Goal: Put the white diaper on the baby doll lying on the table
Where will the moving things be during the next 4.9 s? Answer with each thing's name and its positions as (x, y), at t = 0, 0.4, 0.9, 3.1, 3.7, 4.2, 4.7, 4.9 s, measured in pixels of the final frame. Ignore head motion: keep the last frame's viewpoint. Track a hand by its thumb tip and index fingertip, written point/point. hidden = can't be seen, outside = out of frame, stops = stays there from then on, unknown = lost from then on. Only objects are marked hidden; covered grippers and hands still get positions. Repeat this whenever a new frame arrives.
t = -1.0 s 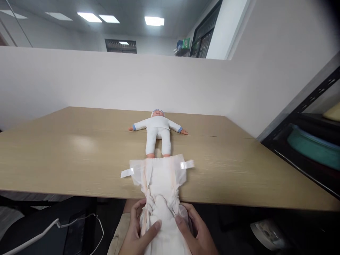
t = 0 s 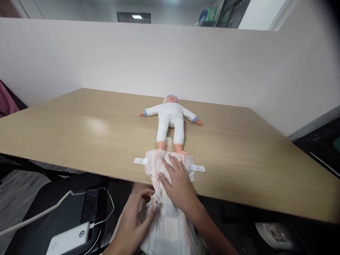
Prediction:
baby doll in white outfit: (171, 115) (171, 115) (172, 115) (172, 111) (171, 111) (171, 108) stops
white diaper: (168, 198) (164, 187) (165, 185) (168, 131) (168, 131) (168, 131) (167, 126) (171, 119)
left hand: (155, 205)/(153, 193) (156, 138)/(168, 135) (170, 147)/(181, 146) (156, 133)/(159, 129) (149, 140)/(159, 137) (155, 145)/(160, 137) (160, 124)/(162, 125) (165, 110)/(164, 115)

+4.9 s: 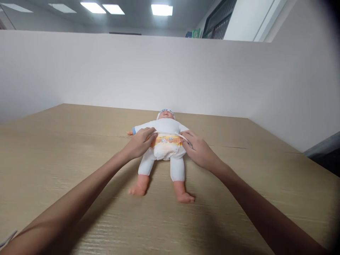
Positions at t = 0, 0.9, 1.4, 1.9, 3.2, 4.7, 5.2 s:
white diaper: (167, 147) (165, 155) (164, 158) (163, 158) (164, 159) (165, 159) (164, 157)
left hand: (157, 133)/(156, 138) (159, 133)/(154, 140) (187, 153)/(182, 148) (188, 159)/(182, 148) (185, 160)/(184, 139) (139, 148)/(131, 155) (154, 137)/(148, 144)
right hand: (181, 138)/(176, 141) (181, 142)/(180, 144) (188, 157)/(189, 157) (191, 152)/(196, 159) (183, 158)/(176, 146) (149, 146)/(143, 153) (158, 134)/(161, 140)

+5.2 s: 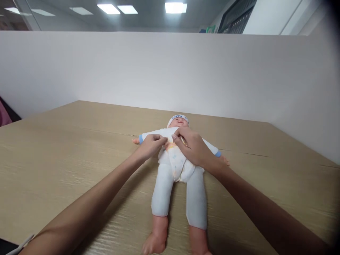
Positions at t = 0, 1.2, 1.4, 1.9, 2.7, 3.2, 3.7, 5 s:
left hand: (168, 139)/(161, 146) (170, 153)/(170, 146) (174, 191)/(171, 193) (177, 177)/(164, 179) (175, 176)/(167, 173) (172, 175)/(162, 166) (172, 174)/(163, 166) (165, 161)/(164, 165)
right hand: (173, 136)/(176, 144) (190, 154)/(192, 158) (187, 208)/(186, 210) (187, 183)/(188, 189) (186, 186)/(188, 179) (189, 181)/(193, 179) (186, 183)/(188, 184) (191, 177)/(193, 178)

